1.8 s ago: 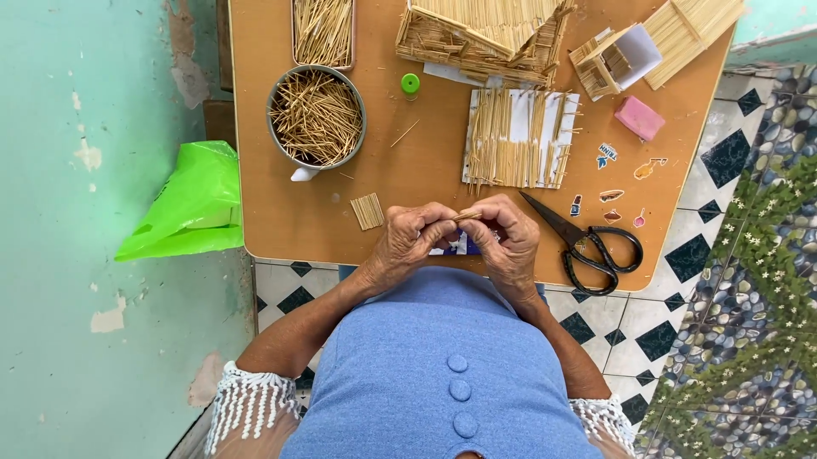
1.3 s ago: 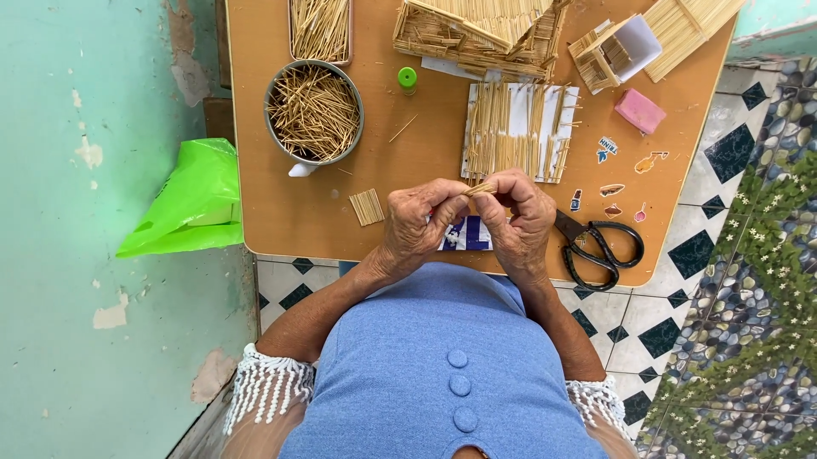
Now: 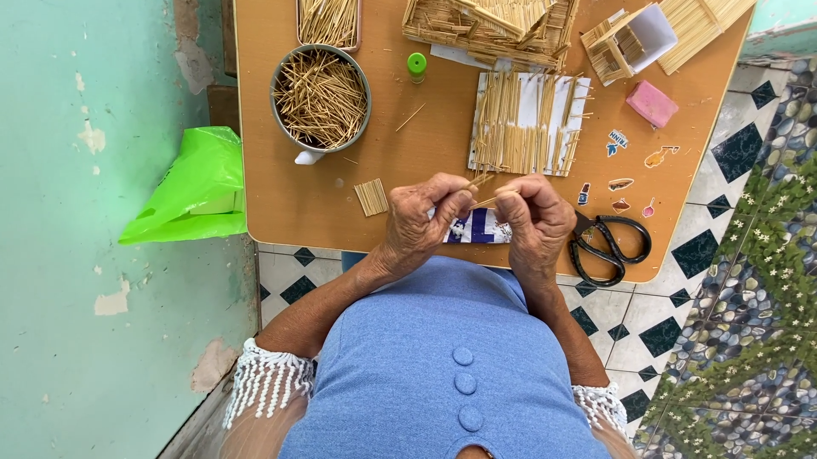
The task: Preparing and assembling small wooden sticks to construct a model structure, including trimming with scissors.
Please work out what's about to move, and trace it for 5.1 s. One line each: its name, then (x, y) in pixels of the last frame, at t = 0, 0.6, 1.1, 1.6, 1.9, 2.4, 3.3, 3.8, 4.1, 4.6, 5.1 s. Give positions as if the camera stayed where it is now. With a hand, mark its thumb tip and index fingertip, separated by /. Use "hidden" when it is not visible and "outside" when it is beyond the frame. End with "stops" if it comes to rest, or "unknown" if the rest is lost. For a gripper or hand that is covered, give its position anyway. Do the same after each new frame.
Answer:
few thin wooden sticks: (489, 200) (499, 203) (502, 193) (511, 165) (516, 155) (521, 148) (519, 139) (517, 129) (511, 125) (511, 98) hidden
left hand: (472, 187)/(478, 192) (295, 6)/(289, 26) (372, 24)/(363, 62) (507, 183)/(508, 178) (510, 171)/(511, 163) (513, 164)/(513, 157) (513, 150)/(518, 149) (512, 150)/(517, 147) (506, 144)/(511, 139) (482, 146)/(490, 144) (480, 191)/(479, 185)
right hand: (501, 189)/(500, 193) (518, 193)/(514, 200) (520, 181)/(516, 183) (509, 167)/(511, 162) (516, 156)/(514, 143) (526, 141)/(525, 128) (523, 130)/(522, 134) (518, 130)/(522, 128) (510, 127)/(515, 128) (523, 89)/(522, 91) outside

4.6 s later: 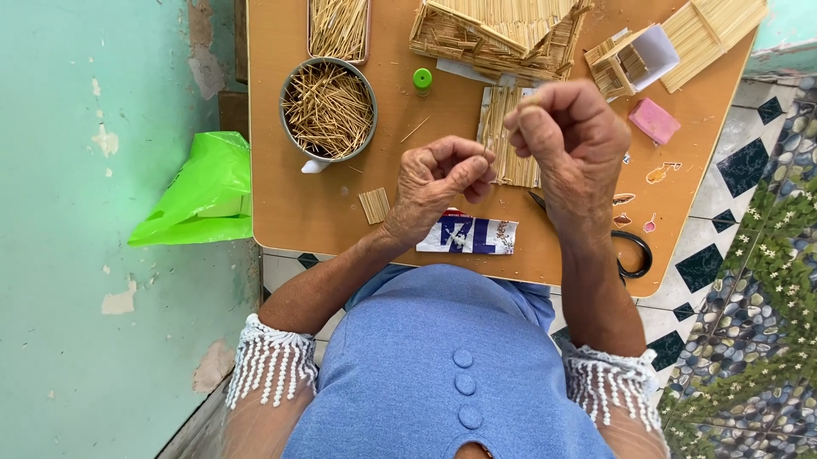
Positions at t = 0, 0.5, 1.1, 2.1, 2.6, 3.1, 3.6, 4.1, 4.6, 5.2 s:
small bunch of toothpicks: hidden hidden hidden hidden hidden hidden hidden (369, 36) (462, 124) (504, 119)
left hand: (484, 161)/(492, 160) (482, 205)/(481, 199) (467, 199)/(466, 196) (467, 197)/(467, 193) (463, 194)/(464, 191) (453, 183)/(459, 185) (444, 175)/(452, 175) (399, 156)/(407, 154) (442, 113)/(448, 109) (489, 137)/(498, 126)
right hand: (524, 110)/(524, 111) outside outside/(337, 5) outside outside unknown

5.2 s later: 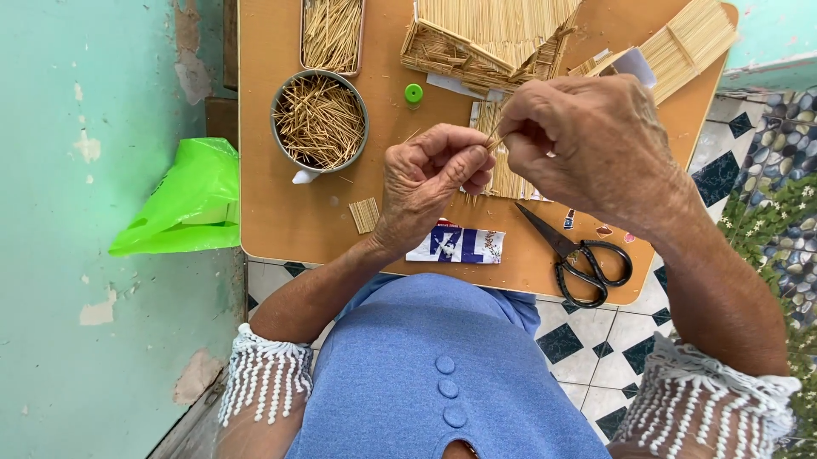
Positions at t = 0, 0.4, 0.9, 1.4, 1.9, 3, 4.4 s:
small bunch of toothpicks: (494, 136) (499, 155) (482, 175) (465, 174) hidden hidden (509, 176)
left hand: (480, 153)/(488, 143) (493, 168)/(496, 162) (479, 183)/(482, 179) (464, 180)/(467, 175) (427, 171)/(440, 162) (426, 180)/(436, 177) (507, 189)/(503, 185)
right hand: (529, 122)/(516, 139) (504, 159)/(504, 144) (469, 184)/(477, 171) (451, 178)/(457, 171) (427, 176)/(432, 178) (415, 192)/(415, 194) (498, 182)/(510, 168)

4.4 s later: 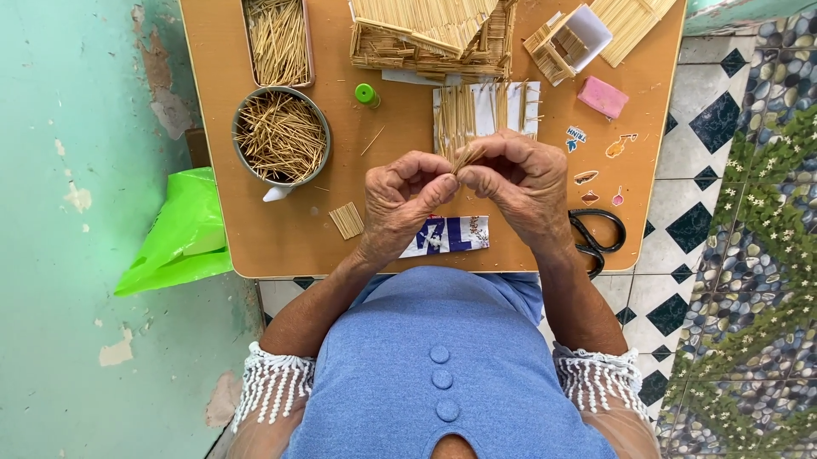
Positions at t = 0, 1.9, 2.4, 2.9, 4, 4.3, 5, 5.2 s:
small bunch of toothpicks: (463, 161) (615, 153) (615, 154) (600, 191) (554, 193) (551, 194) (541, 178) (556, 172)
right hand: (451, 169)/(462, 153) (622, 147)/(621, 145) (624, 147)/(621, 145) (600, 185)/(599, 181) (567, 188)/(563, 178) (573, 183)/(566, 177) (597, 182)/(589, 182) (570, 181)/(568, 183)

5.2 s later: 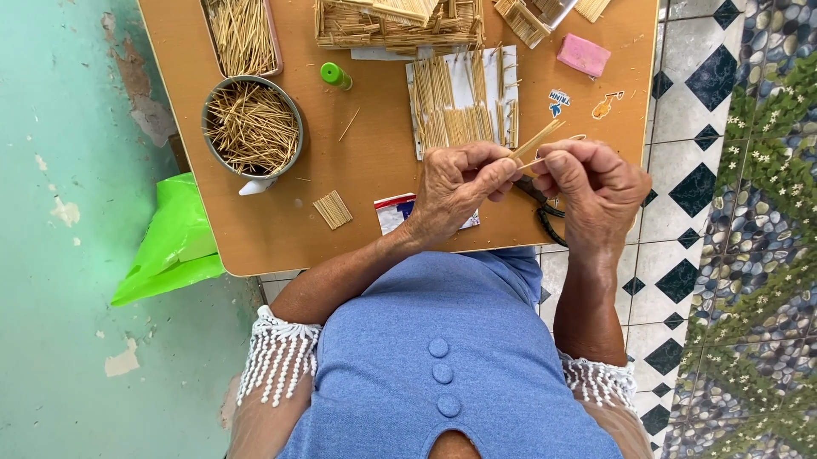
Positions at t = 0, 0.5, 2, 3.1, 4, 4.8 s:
small bunch of toothpicks: (535, 139) (543, 148) hidden (498, 150) (497, 157) (495, 192)
left hand: (513, 162)/(518, 169) (523, 166)/(530, 171) (522, 226)/(534, 222) (489, 171)/(488, 174) (487, 172)/(487, 177) (483, 199)/(481, 202)
right hand: (550, 147)/(549, 149) (539, 150)/(548, 146) (592, 98)/(595, 97) (513, 130)/(515, 120) (524, 110)/(532, 123) (463, 44)/(478, 46)

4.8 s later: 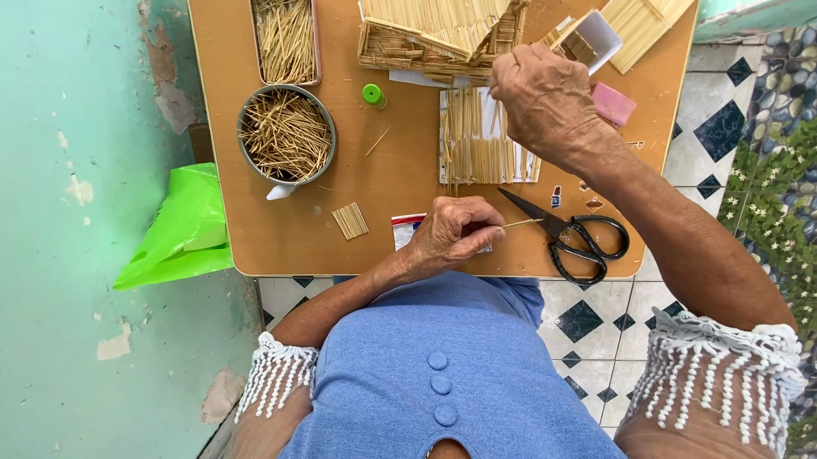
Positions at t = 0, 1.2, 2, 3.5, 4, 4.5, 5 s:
small bunch of toothpicks: (517, 224) (505, 187) (495, 187) (406, 150) stops
left hand: (503, 230)/(501, 232) (494, 196)/(495, 192) (488, 213)/(495, 218) (443, 200)/(436, 189) (437, 192)/(441, 189) (422, 186)/(424, 186) (429, 200)/(432, 199)
right hand: (498, 78)/(513, 82) (506, 127)/(519, 138) (505, 170)/(502, 176) (486, 192)/(490, 194) (451, 212)/(455, 207) (447, 239)/(449, 242) (443, 240)/(449, 240)

